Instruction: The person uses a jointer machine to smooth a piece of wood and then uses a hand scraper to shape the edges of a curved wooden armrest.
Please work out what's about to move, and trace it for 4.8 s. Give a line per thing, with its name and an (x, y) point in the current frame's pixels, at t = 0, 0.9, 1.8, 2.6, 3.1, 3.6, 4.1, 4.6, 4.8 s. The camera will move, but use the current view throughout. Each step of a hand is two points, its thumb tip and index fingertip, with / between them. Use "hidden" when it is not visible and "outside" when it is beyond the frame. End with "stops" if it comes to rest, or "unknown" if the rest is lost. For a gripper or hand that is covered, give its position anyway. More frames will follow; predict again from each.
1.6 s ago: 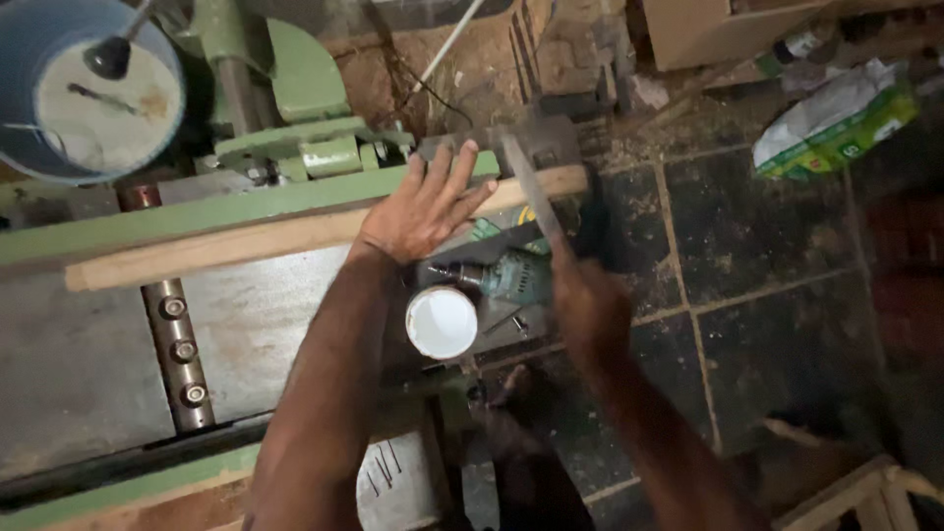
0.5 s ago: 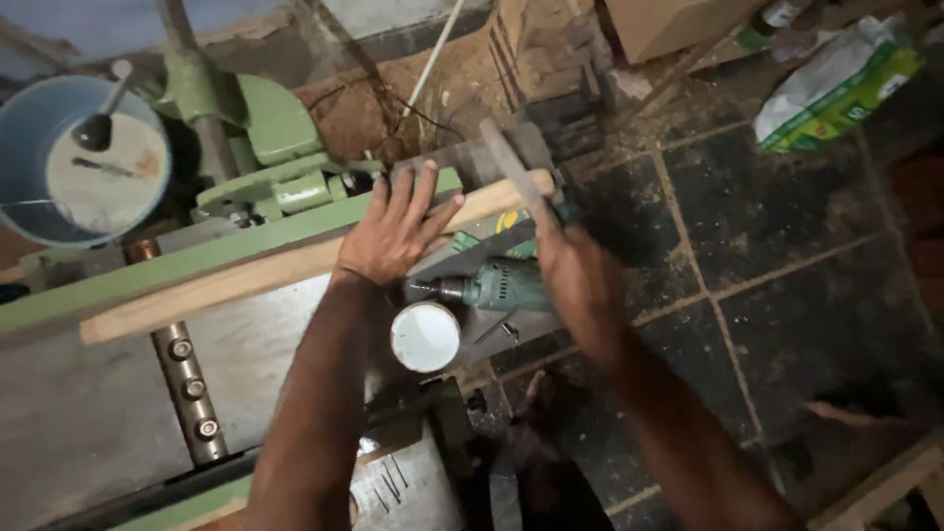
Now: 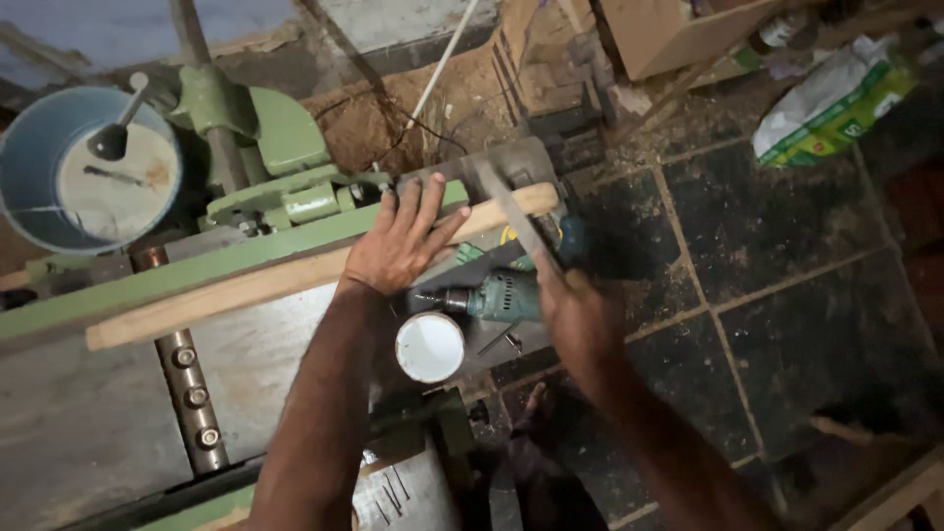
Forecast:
curved wooden armrest: (322, 268) (332, 263) (328, 266) (375, 240) (416, 215) (392, 264) hidden hidden outside
flat metal hand file: (519, 223) (525, 222) (538, 182) (553, 205) (615, 217) (625, 223) (635, 151) (593, 458) (548, 492)
left hand: (457, 250)/(470, 201) (459, 246)/(475, 198) (458, 253)/(473, 205) (463, 245)/(477, 201) (497, 239)/(471, 195) (414, 315)/(415, 254) unknown
right hand: (545, 277)/(544, 253) (547, 281)/(547, 249) (555, 249)/(558, 222) (558, 249)/(560, 227) (642, 253)/(629, 249) (654, 257)/(644, 245) (662, 207)/(666, 173) outside/(581, 495) outside/(525, 516)

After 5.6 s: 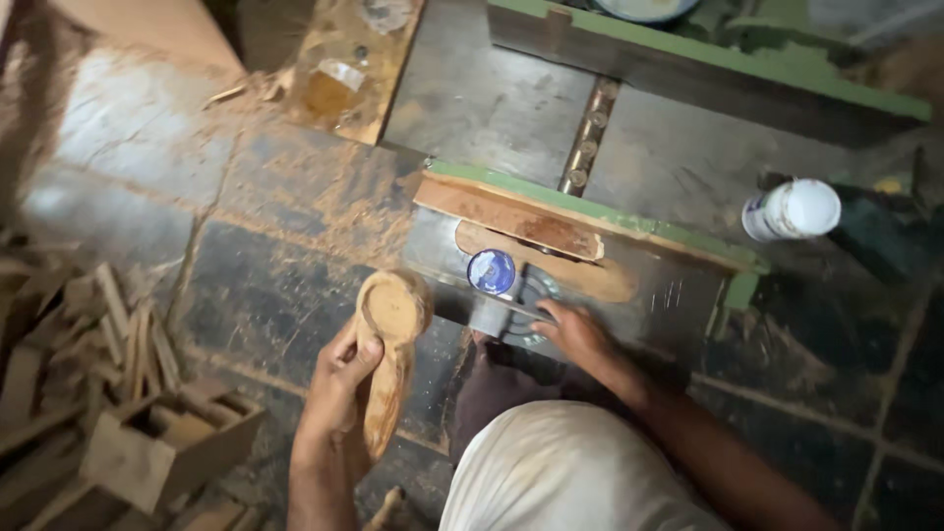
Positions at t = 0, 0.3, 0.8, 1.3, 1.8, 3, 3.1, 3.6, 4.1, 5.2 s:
curved wooden armrest: (386, 361) (384, 332) (529, 388) (650, 402) (713, 416) (762, 387) (762, 387) (667, 368) (635, 367) (671, 373)
flat metal hand file: (519, 308) (505, 304) (702, 362) (842, 392) (860, 357) (803, 482) (791, 497) (820, 469) (866, 421) (869, 393)
left hand: (380, 342)/(380, 306) (391, 316)/(397, 291) (606, 385)/(603, 347) (776, 425)/(763, 382) (652, 422)/(668, 374) (669, 359)/(662, 330) (755, 448)/(753, 426) (665, 358)/(662, 339) (629, 385)/(645, 339) (759, 387)/(737, 322)
right hand: (533, 327)/(539, 303) (518, 318)/(523, 285) (671, 400)/(662, 377) (778, 415)/(773, 406) (803, 372)/(803, 371) (816, 489)/(781, 480) (802, 500)/(769, 492) (815, 513)/(792, 511) (877, 474)/(874, 449) (898, 437)/(876, 409)

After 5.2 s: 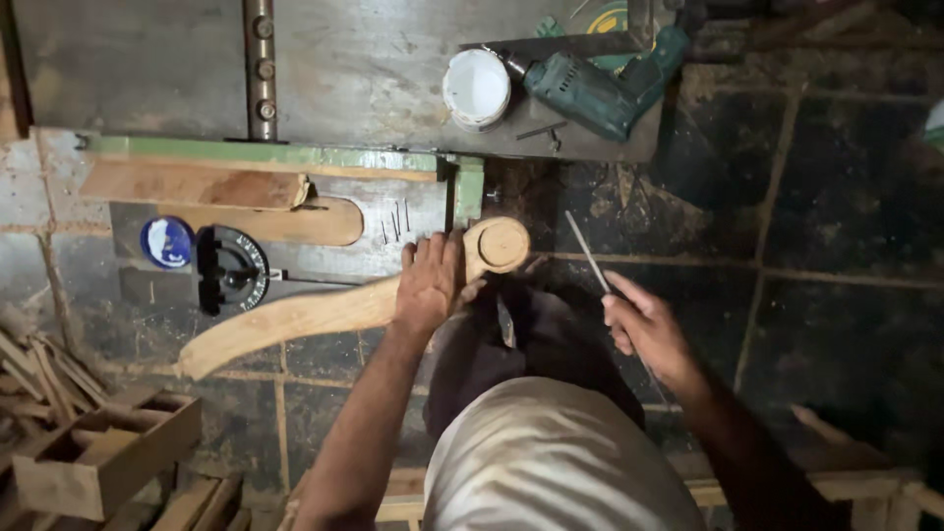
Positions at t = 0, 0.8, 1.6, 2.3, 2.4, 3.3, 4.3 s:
curved wooden armrest: (361, 308) (330, 293) (330, 320) (329, 314) (324, 315) (327, 315) (319, 319)
flat metal hand file: (593, 263) (503, 255) (510, 243) (515, 240) (510, 257) (532, 239) (521, 275)
left hand: (485, 288)/(453, 226) (464, 287)/(436, 228) stops
right hand: (609, 303)/(607, 275) (522, 289)/(519, 266) (535, 282)/(529, 259) (539, 276)/(532, 255) (535, 284)/(525, 265) (552, 262)/(548, 229) (539, 289)/(530, 269)

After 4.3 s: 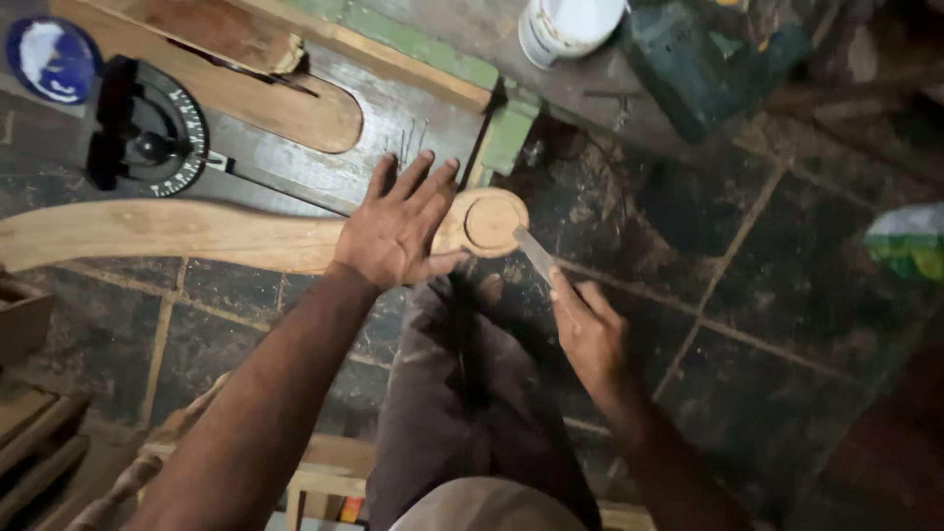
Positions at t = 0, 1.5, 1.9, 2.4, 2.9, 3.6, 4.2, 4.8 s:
curved wooden armrest: (265, 240) (279, 238) (268, 244) (295, 240) (317, 244) (315, 245) (314, 239) (310, 236)
flat metal hand file: (541, 261) (533, 243) (532, 242) (541, 233) (528, 213) (539, 242) (522, 255) (521, 254)
right hand: (557, 284)/(556, 257) (545, 275)/(546, 244) (544, 273)/(544, 245) (543, 264)/(552, 239) (534, 256)/(542, 230) (545, 265)/(552, 241) (540, 268)/(544, 245) (535, 276)/(539, 253)

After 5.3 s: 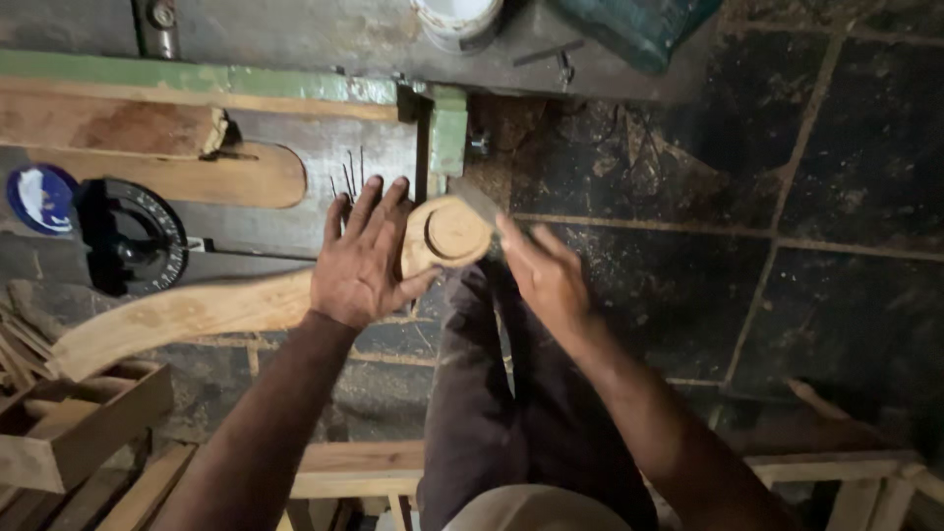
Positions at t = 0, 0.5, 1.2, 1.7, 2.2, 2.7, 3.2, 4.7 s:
curved wooden armrest: (276, 301) (272, 305) (258, 308) (245, 307) (240, 308) (241, 314) (239, 303) (259, 294)
flat metal hand file: (484, 208) (498, 248) (472, 227) (475, 178) (461, 211) (487, 191) (500, 264) (481, 240)
left hand: (436, 271)/(403, 199) (438, 275)/(404, 201) (433, 272)/(398, 198) (431, 279)/(397, 203) (427, 270)/(393, 194) (428, 278)/(395, 204) (428, 293)/(405, 227) (429, 299)/(413, 229)
right hand: (513, 255)/(507, 223) (517, 266)/(508, 237) (497, 259)/(485, 226) (497, 217)/(486, 182) (489, 239)/(476, 206) (513, 226)/(512, 188) (524, 298)/(526, 264) (503, 264)/(498, 241)

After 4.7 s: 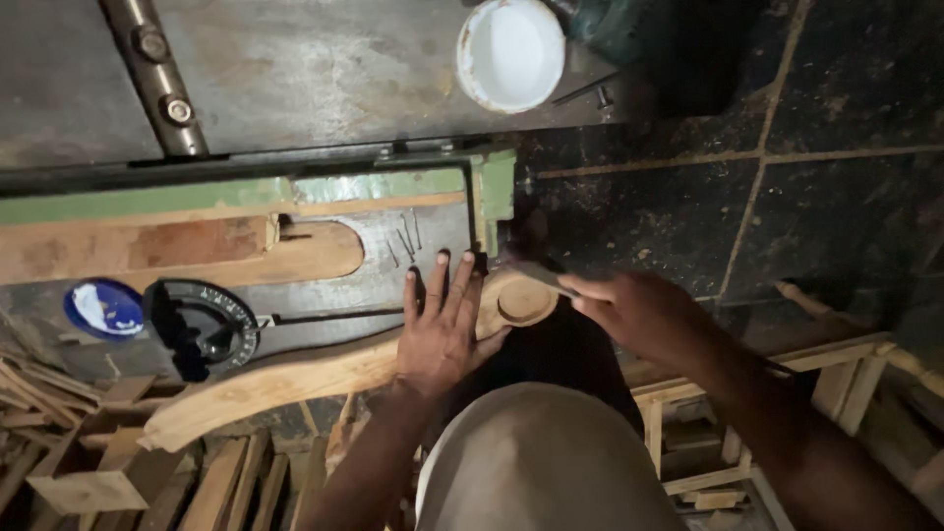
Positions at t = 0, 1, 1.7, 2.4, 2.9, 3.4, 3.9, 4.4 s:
curved wooden armrest: (354, 366) (352, 372) (366, 370) (380, 371) (392, 377) (400, 375) (405, 372) (402, 367)
flat metal hand file: (546, 279) (546, 269) (548, 276) (550, 287) (576, 312) (573, 282) (596, 309) (553, 268)
right hand: (575, 303)/(560, 275) (576, 298)/(565, 271) (580, 292)/(558, 269) (573, 323)/(564, 293) (588, 329)/(586, 304) (591, 315)/(588, 288) (604, 324)/(600, 298) (586, 305)/(580, 275)

